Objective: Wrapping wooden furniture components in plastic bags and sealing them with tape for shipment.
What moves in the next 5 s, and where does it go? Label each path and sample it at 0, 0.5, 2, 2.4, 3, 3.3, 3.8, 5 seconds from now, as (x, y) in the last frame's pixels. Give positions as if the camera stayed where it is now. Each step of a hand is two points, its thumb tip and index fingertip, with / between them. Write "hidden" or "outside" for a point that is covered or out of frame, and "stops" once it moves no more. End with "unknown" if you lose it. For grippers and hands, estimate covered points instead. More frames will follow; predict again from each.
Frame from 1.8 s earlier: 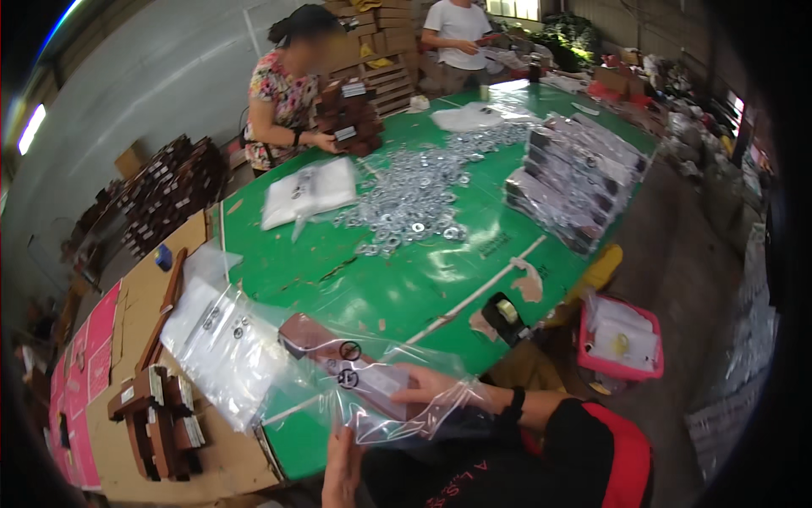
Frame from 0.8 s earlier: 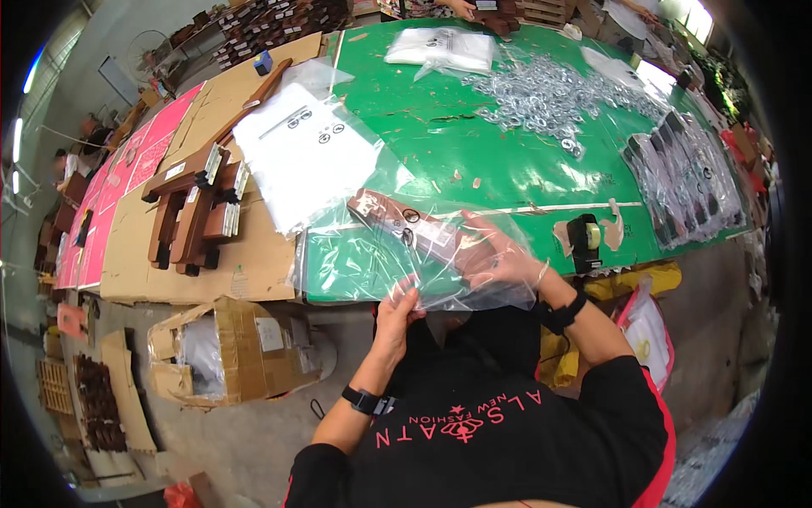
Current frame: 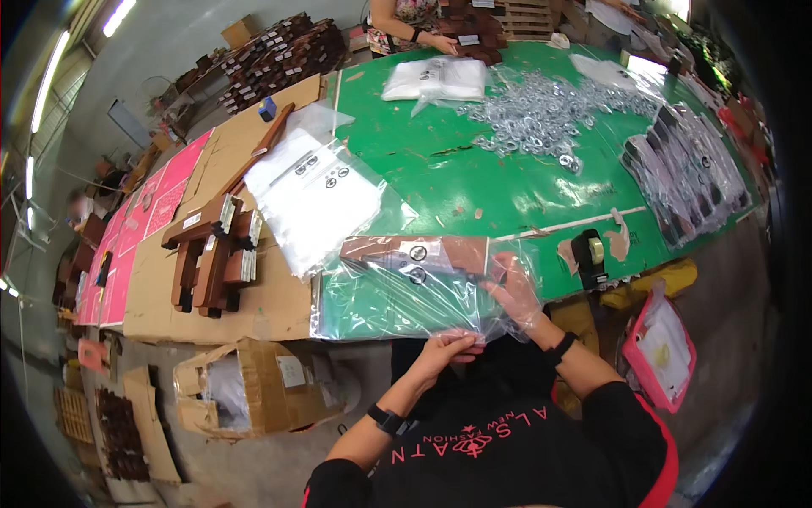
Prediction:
brown wooden furniture leg: (416, 253) (390, 252) (390, 260) stops
clear plastic bag: (419, 284) (413, 289) (446, 287) (439, 288) (444, 284) (446, 282) (437, 281) (424, 291)
left hand: (471, 337)/(478, 338) (466, 333)/(474, 335) (471, 254)/(471, 241) (473, 255)/(470, 249) (476, 255)/(473, 242) (467, 261)/(473, 234) (462, 293)/(471, 270) (522, 269)/(529, 257)
right hand: (480, 289)/(493, 260) (473, 302)/(459, 277) (512, 256)/(525, 242) (518, 236)/(517, 229) (517, 228)/(523, 212) (548, 168)/(565, 151) (558, 174)/(567, 171) (487, 271)/(470, 256)

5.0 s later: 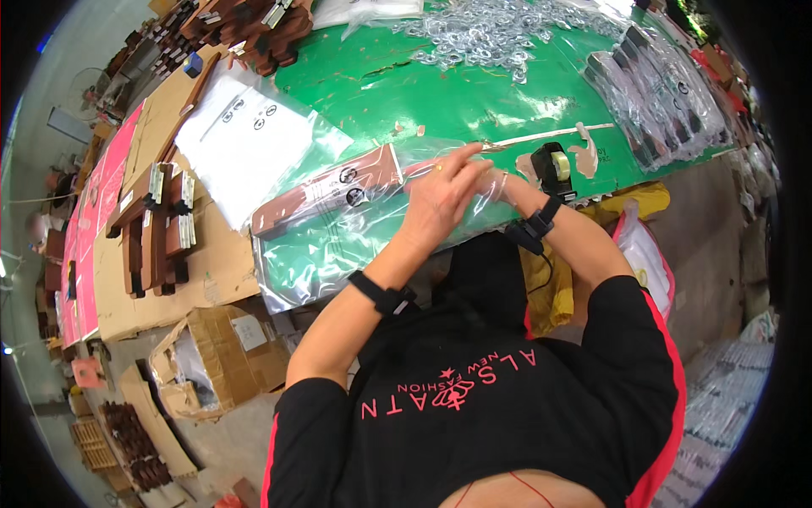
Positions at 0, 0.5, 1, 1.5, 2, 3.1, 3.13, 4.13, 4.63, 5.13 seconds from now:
clear plastic bag: (368, 222) (386, 216) (375, 207) (380, 211) (370, 211) (334, 222) (331, 224) (341, 218) (334, 208) (323, 215)
left hand: (476, 187)/(482, 173) (400, 192)/(402, 179) (422, 181)/(413, 176) (425, 177)/(414, 176) (406, 145)/(406, 146) (367, 166)/(370, 162) (364, 169)/(366, 164) (373, 199)/(371, 165) (371, 197)/(372, 167) (369, 202)/(372, 177)
right hand: (438, 192)/(417, 178) (482, 131)/(469, 149) (452, 150)/(472, 136) (451, 157)/(459, 157) (430, 147)/(432, 146) (379, 232)/(363, 209) (384, 239)/(368, 220) (419, 219)/(423, 191) (411, 210)/(400, 199) (393, 183)/(385, 164)

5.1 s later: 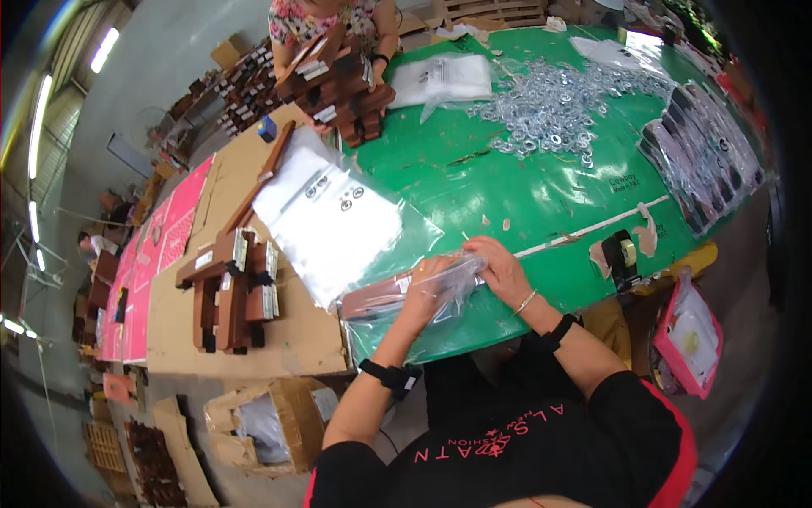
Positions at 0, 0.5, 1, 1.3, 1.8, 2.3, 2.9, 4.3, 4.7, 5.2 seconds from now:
brown wooden furniture leg: (410, 288) (408, 281) (425, 293) (431, 295) (426, 296) (431, 289) (430, 287) (435, 302) (434, 305) (426, 302)
clear plastic bag: (409, 298) (407, 293) (420, 290) (429, 292) (424, 291) (425, 286) (426, 284) (434, 301) (433, 303) (424, 301)
left hand: (451, 287)/(456, 264) (383, 350)/(375, 326) (355, 282)/(344, 282) (326, 245)/(304, 212) (458, 276)/(457, 250) (377, 319)/(367, 309) (416, 309)/(418, 310) (464, 255)/(457, 262) stops
right hand: (475, 270)/(469, 252) (470, 266)/(465, 243) (490, 271)/(480, 248) (492, 270)/(487, 249) (487, 275)/(487, 253) (483, 273)/(487, 253) (489, 258)/(491, 250) (479, 259)/(484, 255) (477, 257)/(488, 259) (474, 256)/(482, 255)

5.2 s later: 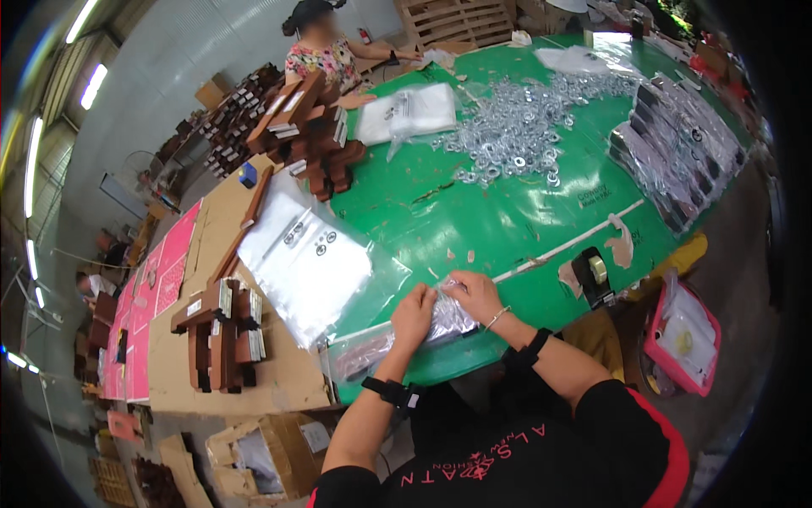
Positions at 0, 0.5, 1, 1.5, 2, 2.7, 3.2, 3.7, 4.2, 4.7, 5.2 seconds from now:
brown wooden furniture leg: (403, 337) (403, 335) (414, 325) (430, 332) (434, 332) (445, 331) (530, 299) (546, 302) (546, 308) (476, 330) (474, 342)
clear plastic bag: (401, 337) (401, 334) (411, 325) (427, 335) (431, 335) (444, 333) (530, 299) (546, 302) (546, 308) (476, 330) (474, 342)
strip of clear tape: hidden hidden hidden hidden hidden hidden hidden (606, 299) (597, 299) (587, 332) (541, 303)
left hand: (433, 290)/(426, 296) (440, 299)/(434, 289) (472, 305)/(459, 286) (474, 307)/(468, 304) (469, 302)/(478, 293) (483, 321)/(485, 295) (566, 295)/(567, 267) (578, 298)/(586, 272) (576, 308)/(587, 283) (514, 322)/(528, 300) (520, 329)/(542, 312)
right hand: (446, 290)/(454, 287) (448, 291)/(452, 286) (477, 295)/(477, 287) (488, 302)/(488, 291) (492, 288)/(489, 267) (594, 285)/(614, 264) (586, 285)/(603, 267) (609, 305)/(613, 292) (602, 300)/(601, 299) (588, 321)/(594, 322) (543, 299)/(547, 301)

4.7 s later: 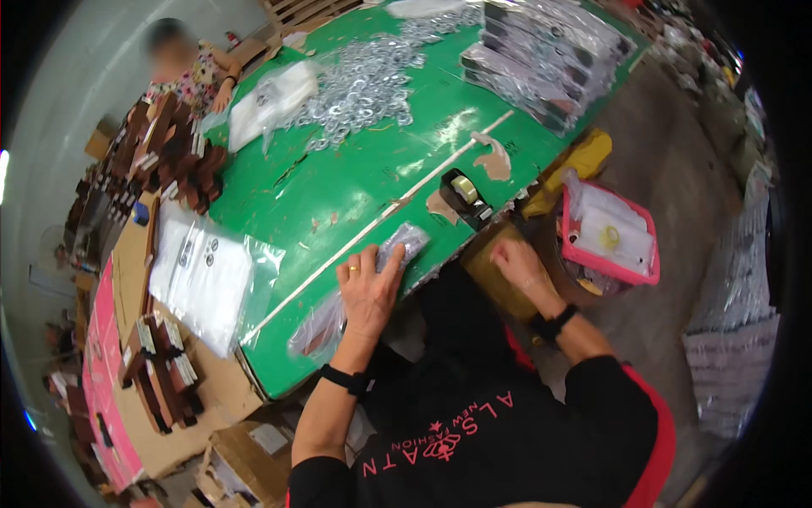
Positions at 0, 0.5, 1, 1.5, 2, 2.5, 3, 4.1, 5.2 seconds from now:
brown wooden furniture leg: (358, 291) (362, 303) (360, 295) (347, 277) (338, 285) (353, 271) (348, 283) (348, 242) (351, 244)
clear plastic bag: (358, 291) (362, 303) (360, 295) (347, 277) (338, 285) (351, 273) (348, 283) (348, 242) (351, 244)
strip of clear tape: (490, 258) (417, 245) (421, 240) (404, 224) hidden hidden hidden hidden hidden
left hand: (397, 272)/(400, 246) (405, 277)/(419, 253) (402, 266)/(406, 244) (391, 256)/(377, 232) (375, 264)/(325, 222) (335, 325)/(285, 298) (288, 311)/(298, 316) (331, 308)/(317, 291) (331, 310)/(316, 292)
right hand: (487, 247)/(494, 246) (416, 240)/(425, 241) (423, 245)/(434, 228) (403, 234)/(417, 216) (391, 257)/(359, 215) (395, 252)/(365, 215) (404, 254)/(375, 219) (484, 220)/(499, 183) (505, 230)/(505, 219)

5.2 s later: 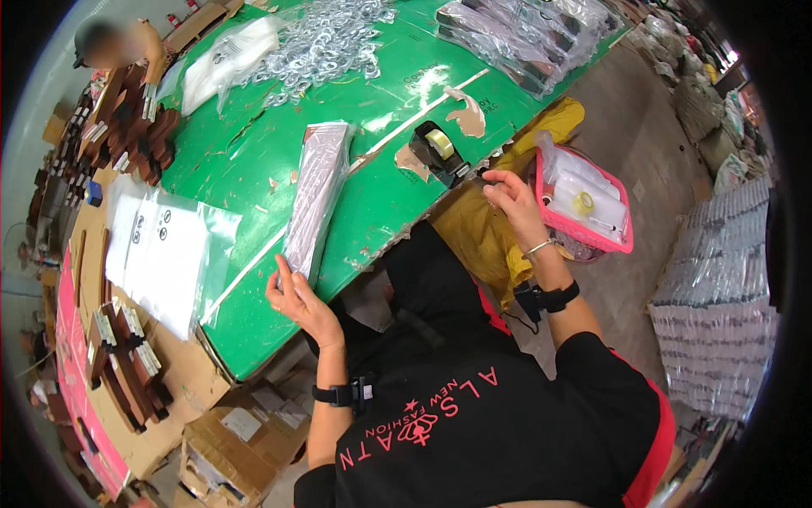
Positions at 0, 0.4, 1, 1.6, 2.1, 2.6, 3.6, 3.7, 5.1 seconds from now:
strip of clear tape: (477, 178) (462, 179) (313, 263) (306, 250) (316, 254) hidden hidden hidden hidden
left hand: (296, 277)/(279, 258) (299, 281)/(277, 261) (305, 273)/(270, 266) (309, 268)/(289, 260) (305, 264)/(292, 254) (308, 275)/(298, 262) (293, 289)/(292, 277) (292, 289)/(292, 278) (350, 206)/(304, 164)
right hand: (483, 190)/(482, 178) (467, 183)/(469, 180) (321, 259)/(327, 254) (304, 253)/(318, 245) (320, 254)/(323, 229) (332, 268)/(335, 248) (325, 284)/(322, 267) (324, 285)/(322, 267) (450, 182)/(469, 152)

